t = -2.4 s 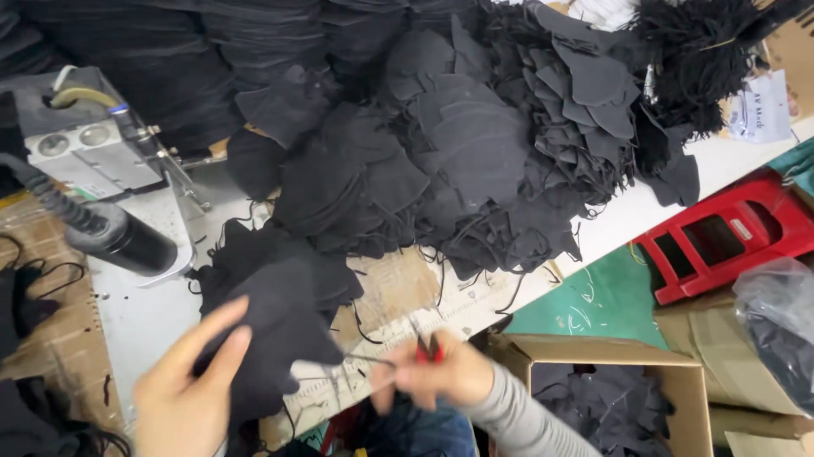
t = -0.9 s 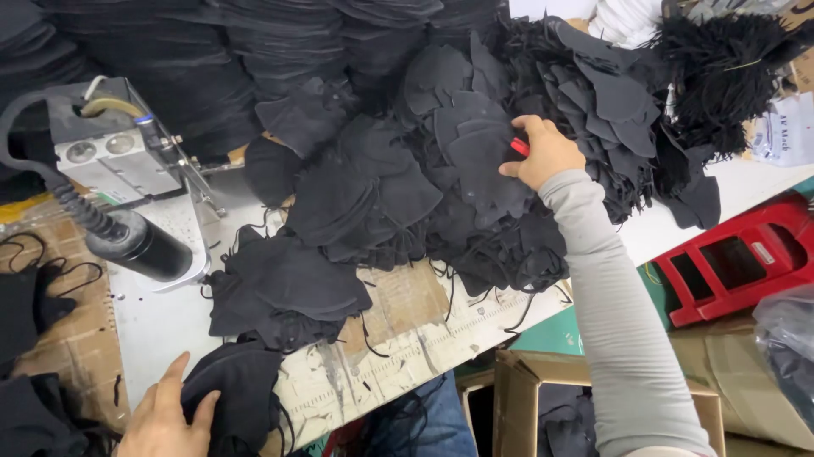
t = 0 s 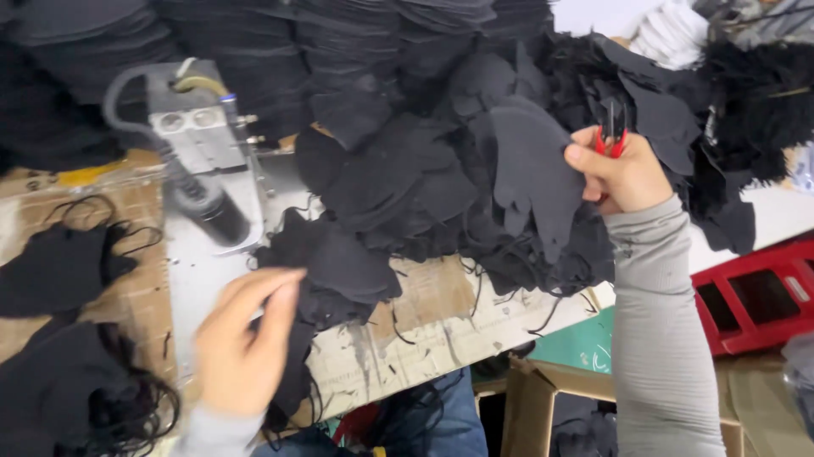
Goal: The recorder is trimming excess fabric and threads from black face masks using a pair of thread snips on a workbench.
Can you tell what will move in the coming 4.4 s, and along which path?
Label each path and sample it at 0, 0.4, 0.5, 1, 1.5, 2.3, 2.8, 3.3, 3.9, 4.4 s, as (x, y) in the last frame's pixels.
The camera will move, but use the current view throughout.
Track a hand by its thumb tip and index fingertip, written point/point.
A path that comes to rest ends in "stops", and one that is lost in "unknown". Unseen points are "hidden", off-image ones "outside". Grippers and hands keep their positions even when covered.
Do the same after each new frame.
red thread snips: (610, 137) (541, 177) (517, 194) (577, 198) (474, 276) (437, 342) (546, 228) (504, 190) (641, 158) (672, 177)
black face mask: (534, 165) (477, 236) (457, 252) (528, 207) (425, 277) (343, 284) (267, 348) (260, 359) stops
black face mask: hidden (526, 142) (526, 142) (526, 142) (526, 142) (526, 142) (526, 142) (516, 138) (600, 111) (558, 182)
left hand: (289, 292)/(292, 272) (397, 227)/(399, 191) (400, 234)/(421, 236) (355, 270)/(350, 244) (381, 295)/(342, 252) (322, 292)/(303, 270) (247, 356)/(189, 337) (211, 356)/(147, 342) (254, 343)/(227, 322) (398, 252)/(404, 233)
right hand: (572, 151)/(574, 144) (509, 200)/(507, 191) (486, 213)/(484, 206) (541, 203)/(544, 196) (458, 278)/(443, 274) (432, 357)/(419, 362) (523, 220)/(526, 210) (493, 195)/(513, 177) (619, 136)/(615, 143) (629, 172)/(622, 177)

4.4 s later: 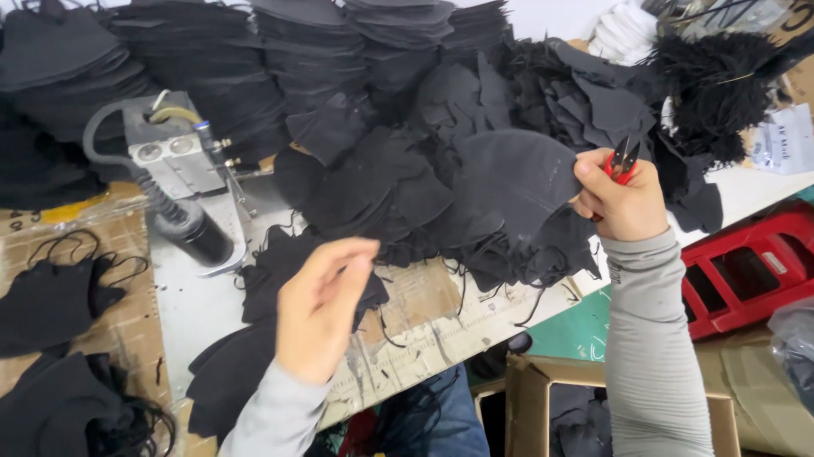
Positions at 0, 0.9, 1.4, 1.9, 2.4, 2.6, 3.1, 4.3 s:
red thread snips: (621, 165) (504, 304) (490, 328) (470, 324) (424, 363) (413, 370) (411, 375) (515, 223)
black face mask: (511, 182) (382, 240) (433, 297) (409, 325) (348, 322) (343, 323) (340, 326) (255, 375)
left hand: (364, 266)/(370, 246) (366, 266)/(372, 260) (407, 366)/(387, 333) (392, 358)/(393, 364) (373, 335)/(376, 337) (375, 336)/(374, 343) (375, 341)/(377, 343) (241, 400)/(223, 408)
right hand: (582, 164)/(576, 169) (488, 315)/(474, 321) (440, 316)/(439, 296) (441, 322)/(433, 299) (430, 376)/(421, 345) (416, 386)/(412, 351) (416, 387)/(414, 354) (495, 223)/(513, 198)

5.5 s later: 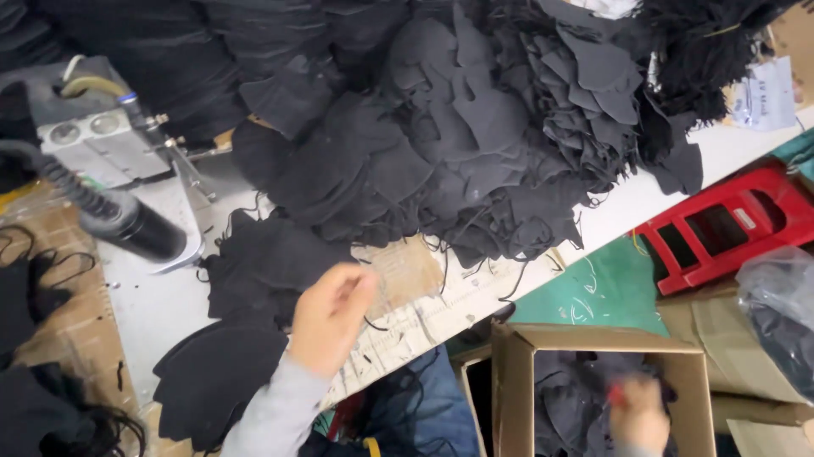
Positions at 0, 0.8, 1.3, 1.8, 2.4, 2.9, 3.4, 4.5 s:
red thread snips: (616, 395) (584, 173) (519, 262) (477, 244) (449, 250) (514, 183) (528, 150) (459, 235)
black face mask: hidden (527, 130) (451, 265) (286, 359) (174, 353) (174, 353) hidden hidden
black face mask: hidden hidden hidden (361, 233) (387, 249) (252, 354) (218, 364) (141, 425)
black face mask: hidden hidden hidden hidden hidden (478, 140) (476, 149) (393, 278)
left hand: (371, 288)/(374, 286) (369, 268)/(377, 271) (416, 259)/(413, 236) (268, 382)/(270, 352) (267, 367)/(240, 335) (237, 365)/(218, 343) (208, 374)/(124, 358) (366, 272)/(356, 243)
right hand: (607, 393)/(613, 392) (553, 162)/(554, 162) (505, 274)/(495, 265) (455, 242)/(447, 237) (419, 261)/(428, 256) (497, 177)/(507, 169) (499, 157)/(525, 149) (432, 255)/(428, 234)

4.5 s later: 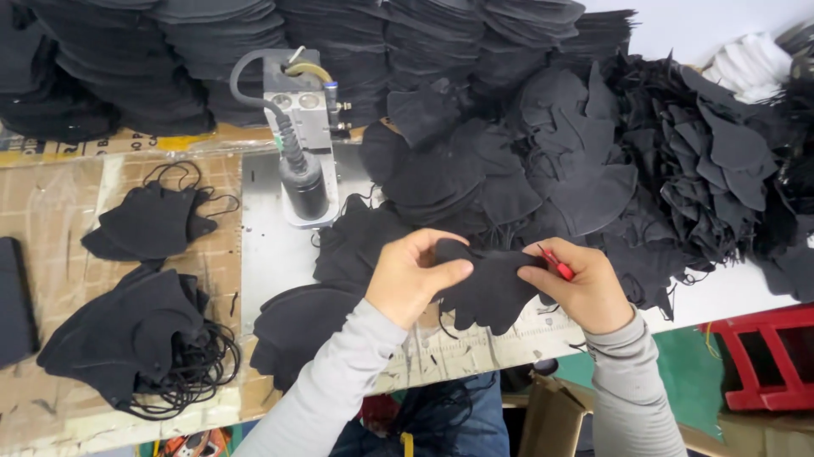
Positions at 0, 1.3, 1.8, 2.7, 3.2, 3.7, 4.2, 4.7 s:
red thread snips: (557, 264) (521, 281) (533, 292) (516, 262) (361, 288) (567, 238) (645, 228) (691, 243)
black face mask: (487, 286) (467, 307) (459, 317) (430, 293) (325, 322) (328, 314) stops
black face mask: (595, 197) (595, 197) (595, 197) (595, 197) (595, 197) (595, 197) (599, 199) (617, 211)
left hand: (470, 271)/(465, 245) (435, 278)/(457, 275) (425, 283)/(422, 272) (397, 269)/(385, 249) (299, 309)/(280, 283) (325, 342)/(345, 305) (317, 345)/(332, 314) (315, 342)/(322, 321)
right hand: (525, 276)/(526, 256) (497, 289)/(502, 275) (507, 312)/(504, 286) (482, 281)/(477, 261) (348, 299)/(357, 285) (547, 229)/(553, 231) (613, 216)/(626, 225) (660, 230)/(663, 231)

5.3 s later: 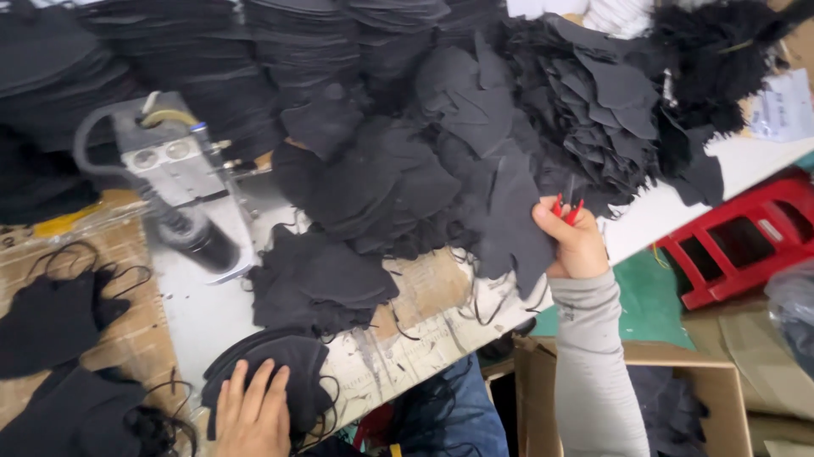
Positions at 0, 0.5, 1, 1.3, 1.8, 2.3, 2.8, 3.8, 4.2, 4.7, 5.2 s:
red thread snips: (567, 209) (370, 310) (356, 305) (567, 182) (585, 161) (520, 213) (514, 231) (476, 271) (457, 342) (418, 358) (453, 345)
black face mask: (515, 222) (369, 388) (272, 372) stops
black face mask: hidden hidden hidden (502, 185) (521, 175) (475, 246) (449, 257) (409, 290) (375, 301) (374, 305) (359, 321)
left hand: (285, 399)/(284, 370) (294, 423)/(288, 406) (280, 397)/(280, 372) (273, 400)/(273, 376) (267, 404)/(263, 383) (279, 393)/(271, 373) (276, 393)/(272, 375) (378, 336)/(369, 312) (380, 326)/(377, 333) (388, 335)/(386, 340) (361, 335)/(363, 297)
right hand: (542, 213)/(539, 208) (330, 337)/(326, 322) (340, 313)/(341, 296) (538, 179)/(541, 178) (553, 164)/(564, 174) (500, 221)/(504, 220) (488, 240)/(491, 239) (441, 282)/(433, 271) (454, 345)/(440, 319) (417, 373)/(412, 338) (452, 360)/(442, 326)

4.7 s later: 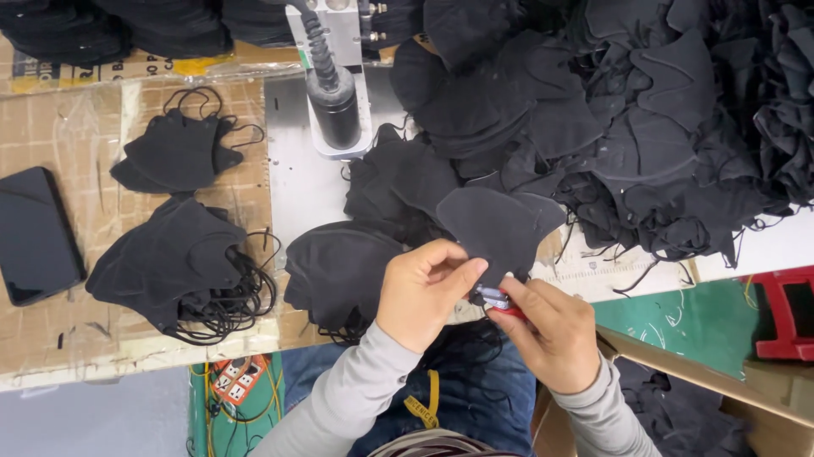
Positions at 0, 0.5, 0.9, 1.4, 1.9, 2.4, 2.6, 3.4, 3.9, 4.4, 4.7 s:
red thread snips: (501, 301) (543, 300) (528, 306) (562, 223) (596, 222) (641, 239) (531, 312) (545, 320) (523, 315) (561, 287) (670, 168)
black face mask: (496, 228) (481, 237) (490, 243) (354, 260) (358, 259) (358, 259) (358, 259) (358, 259) (358, 259) (358, 259) hidden
black face mask: hidden (540, 210) (540, 210) (515, 218) (524, 226) (512, 250) (513, 245) (481, 243) (469, 245) (389, 262) (334, 274)
left hand: (481, 268)/(475, 272) (455, 259)/(466, 223) (460, 267)/(471, 233) (327, 281)/(299, 268) (357, 284)/(336, 263) (486, 269)/(488, 253) (491, 267)/(493, 246) (462, 262)/(465, 229) (450, 252)/(451, 226) (373, 280)/(372, 276) (316, 285)/(274, 264)
right hand: (494, 314)/(502, 279) (535, 315)/(538, 278) (526, 319)/(531, 287) (545, 226)/(568, 208) (568, 229)/(580, 226) (630, 252)/(617, 234) (532, 321)/(532, 288) (540, 334)/(538, 303) (520, 331)/(525, 291) (562, 298)/(569, 281) (651, 171)/(699, 149)

